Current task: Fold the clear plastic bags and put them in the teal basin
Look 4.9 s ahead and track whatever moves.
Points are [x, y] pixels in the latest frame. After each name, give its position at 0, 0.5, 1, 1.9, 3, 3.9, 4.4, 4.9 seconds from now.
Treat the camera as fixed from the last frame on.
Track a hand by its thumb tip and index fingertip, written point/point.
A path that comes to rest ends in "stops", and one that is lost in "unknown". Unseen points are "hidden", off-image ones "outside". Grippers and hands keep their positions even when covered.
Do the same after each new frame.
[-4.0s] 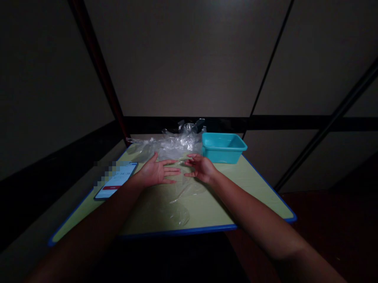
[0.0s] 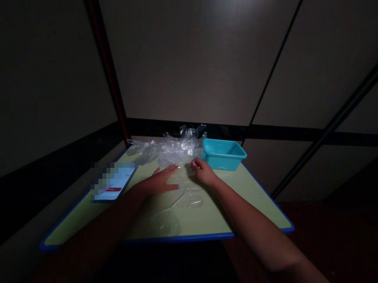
right hand: [192, 163]/[190, 166] [184, 176]/[182, 168] [191, 172]/[187, 171] [185, 183]/[181, 172] [183, 199]/[180, 170] [179, 177]/[176, 167] [182, 173]/[181, 166] [181, 177]/[180, 168]

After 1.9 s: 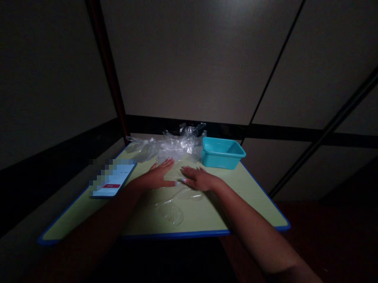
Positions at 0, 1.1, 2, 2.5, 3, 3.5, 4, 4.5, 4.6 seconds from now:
left hand: [176, 185]/[175, 162] [173, 161]/[166, 172] [175, 170]/[161, 181] [175, 172]/[163, 182] [169, 159]/[163, 171] [150, 144]/[154, 160] [151, 145]/[155, 161] [155, 145]/[160, 162] [157, 146]/[160, 162]
right hand: [184, 181]/[180, 170] [181, 196]/[179, 168] [178, 174]/[175, 165] [181, 171]/[180, 163] [180, 175]/[179, 166] [175, 203]/[173, 196] [191, 230]/[180, 218] [187, 213]/[184, 213] [187, 212]/[184, 213]

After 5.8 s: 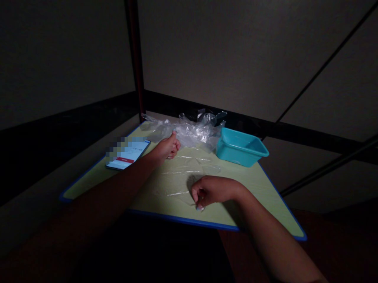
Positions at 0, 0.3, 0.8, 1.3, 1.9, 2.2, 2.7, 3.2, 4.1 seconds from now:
left hand: [175, 130]/[177, 147] [177, 131]/[178, 148] [179, 132]/[179, 151] [178, 132]/[179, 150] [193, 150]/[190, 168] [194, 159]/[190, 176] [195, 161]/[190, 172] [195, 160]/[190, 172] [178, 134]/[181, 152]
right hand: [199, 211]/[197, 206] [199, 209]/[197, 208] [202, 220]/[202, 208] [202, 208]/[201, 205] [199, 201]/[200, 196] [197, 190]/[198, 187] [194, 178]/[198, 175] [195, 176]/[195, 170] [187, 183]/[184, 163]

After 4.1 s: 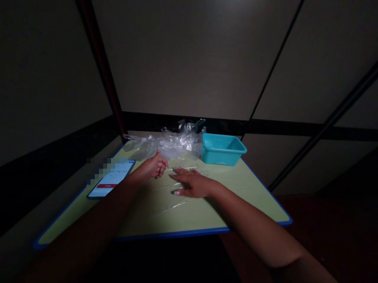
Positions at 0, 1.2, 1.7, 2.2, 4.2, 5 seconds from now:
left hand: [160, 149]/[166, 165] [171, 159]/[170, 171] [170, 160]/[169, 169] [167, 154]/[166, 164] [172, 167]/[170, 169] [176, 167]/[178, 155]
right hand: [176, 196]/[171, 175] [184, 184]/[184, 171] [188, 166]/[186, 163] [186, 167]/[183, 166] [183, 176]/[180, 180] [184, 174]/[179, 165]

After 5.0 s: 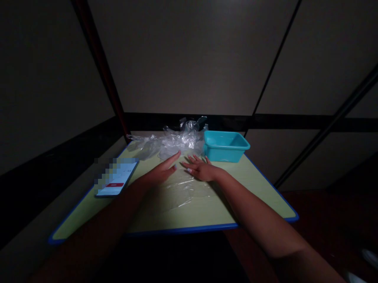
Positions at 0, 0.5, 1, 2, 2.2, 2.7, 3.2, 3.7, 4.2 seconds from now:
left hand: [178, 165]/[180, 153] [182, 199]/[186, 170] [183, 188]/[183, 164] [168, 149]/[172, 166] [164, 147]/[170, 161] [154, 144]/[165, 151] [152, 143]/[162, 151] [147, 141]/[160, 150] [148, 142]/[162, 150]
right hand: [187, 172]/[182, 164] [190, 182]/[185, 165] [190, 179]/[185, 165] [183, 186]/[179, 171] [180, 185]/[176, 169] [182, 181]/[178, 167] [182, 185]/[180, 167] [181, 200]/[175, 174] [188, 209]/[171, 183]

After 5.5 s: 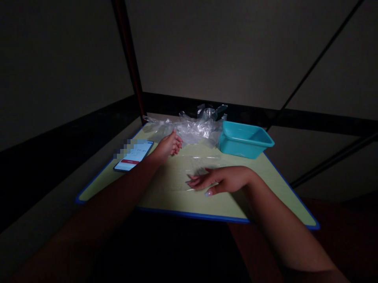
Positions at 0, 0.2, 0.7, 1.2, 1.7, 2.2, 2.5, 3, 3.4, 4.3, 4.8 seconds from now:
clear plastic glove-shaped bag: [193, 175] [194, 174] [195, 174] [198, 171] [193, 166] [189, 163] [189, 163] [193, 163] [191, 163] [185, 165] [184, 170]
left hand: [176, 127]/[181, 141] [183, 134]/[184, 146] [182, 132]/[185, 147] [188, 141]/[187, 150] [190, 160]/[188, 160] [185, 162]/[182, 165] [185, 161]/[183, 165] [184, 161]/[183, 165] [186, 162]/[184, 166] [187, 139]/[199, 161] [187, 145]/[199, 165]
right hand: [205, 198]/[190, 193] [205, 191]/[191, 190] [211, 199]/[196, 197] [207, 187]/[195, 185] [206, 163]/[196, 166] [198, 169]/[198, 159] [207, 169]/[199, 162] [217, 169]/[212, 169] [201, 163]/[198, 149] [201, 168]/[199, 169] [202, 170]/[201, 169]

